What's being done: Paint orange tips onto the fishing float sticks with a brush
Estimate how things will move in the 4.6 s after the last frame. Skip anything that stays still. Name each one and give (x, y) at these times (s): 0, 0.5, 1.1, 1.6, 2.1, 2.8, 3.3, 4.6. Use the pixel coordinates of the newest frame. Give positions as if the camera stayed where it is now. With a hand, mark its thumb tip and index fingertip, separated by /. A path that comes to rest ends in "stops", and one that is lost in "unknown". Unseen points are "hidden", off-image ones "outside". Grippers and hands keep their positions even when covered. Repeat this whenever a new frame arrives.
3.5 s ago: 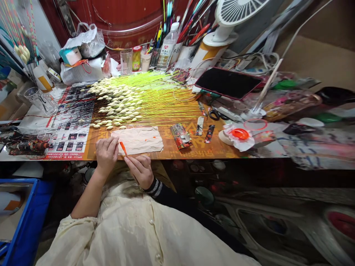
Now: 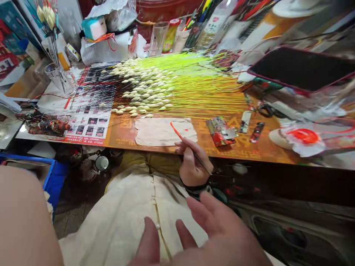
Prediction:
orange-tipped paintbrush: (187, 146) (199, 140) (205, 141) (200, 135) (202, 139) (198, 137) hidden outside
fishing float with cream body and thin stem: hidden hidden (128, 108) (145, 114) (139, 132) (138, 135) (138, 135) (148, 120)
left hand: (144, 219)/(165, 218) (137, 122)/(135, 124) (125, 105)/(123, 108) (146, 122)/(153, 119) (114, 134)/(121, 128) (97, 137)/(102, 132) (96, 136)/(102, 132) (186, 124)/(192, 118)
right hand: (183, 150)/(180, 139) (199, 144)/(196, 136) (203, 146)/(199, 137) (193, 149)/(199, 136) (191, 146)/(201, 132) (189, 146)/(198, 132) unknown

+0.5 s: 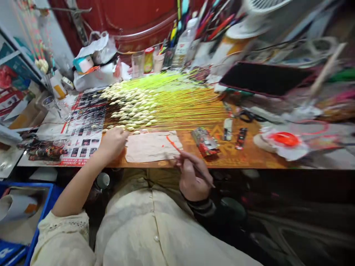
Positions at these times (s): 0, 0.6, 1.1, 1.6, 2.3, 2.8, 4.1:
orange-tipped paintbrush: (186, 157) (191, 158) (182, 154) (189, 157) (186, 154) hidden outside
fishing float with cream body and thin stem: hidden (123, 127) (135, 134) (133, 150) (132, 152) (132, 153) (136, 141)
left hand: (129, 141)/(127, 142) (119, 125)/(118, 127) (136, 142)/(142, 138) (109, 153)/(116, 147) (95, 157)/(100, 151) (94, 156)/(99, 151) (174, 141)/(179, 135)
right hand: (187, 161)/(184, 153) (190, 163)/(185, 155) (180, 167)/(179, 157) (182, 163)/(186, 150) (180, 163)/(184, 150) unknown

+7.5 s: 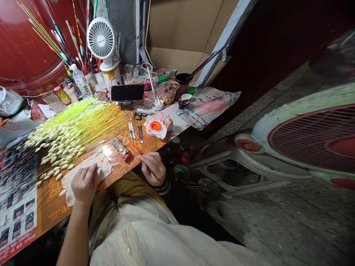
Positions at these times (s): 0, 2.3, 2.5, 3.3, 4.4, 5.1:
orange-tipped paintbrush: hidden (133, 168) (131, 167) (129, 167) (124, 173) (123, 173)

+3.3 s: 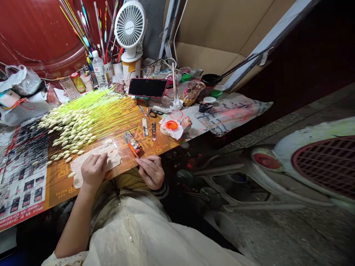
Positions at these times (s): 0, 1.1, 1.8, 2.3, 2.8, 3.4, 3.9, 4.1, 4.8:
orange-tipped paintbrush: (140, 160) (134, 164) (132, 165) (134, 165) (133, 164) (130, 168) (126, 169) (125, 168) (128, 169)
right hand: (140, 166)/(137, 160) (136, 170)/(132, 165) (135, 171)/(130, 164) (137, 171)/(133, 163) (136, 170)/(131, 164) (134, 174)/(128, 168) (130, 176)/(124, 169) (129, 175)/(123, 168) (131, 177)/(126, 170)

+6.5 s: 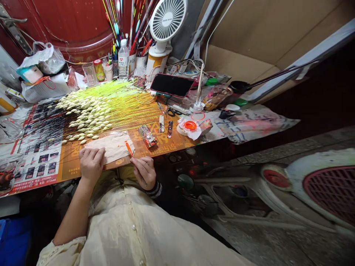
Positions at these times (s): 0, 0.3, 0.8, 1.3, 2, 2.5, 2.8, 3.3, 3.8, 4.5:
orange-tipped paintbrush: (134, 159) (133, 160) (127, 162) (125, 162) (124, 164) (120, 164) (118, 164) (121, 165) (113, 167) (115, 166)
right hand: (135, 168)/(133, 159) (135, 170)/(132, 161) (130, 170)/(125, 162) (128, 169)/(124, 162) (127, 172)/(122, 165) (123, 172)/(118, 164) (123, 172)/(117, 165) (125, 174)/(119, 166) (117, 176)/(111, 168) (118, 175)/(112, 167)

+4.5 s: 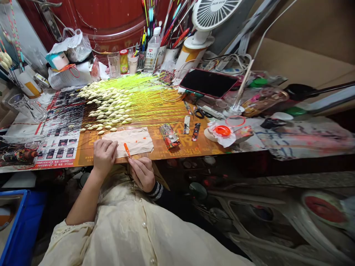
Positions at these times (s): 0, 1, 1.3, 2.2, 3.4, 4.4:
orange-tipped paintbrush: (131, 159) (123, 161) (124, 160) (118, 162) (118, 161) (122, 164)
left hand: (116, 147)/(119, 143) (111, 148)/(113, 143) (111, 148)/(113, 143) (108, 150)/(110, 143) stops
right hand: (133, 168)/(130, 159) (126, 168)/(121, 160) (127, 168)/(122, 160) (123, 170)/(116, 162) (122, 170)/(115, 162) (125, 171)/(120, 164)

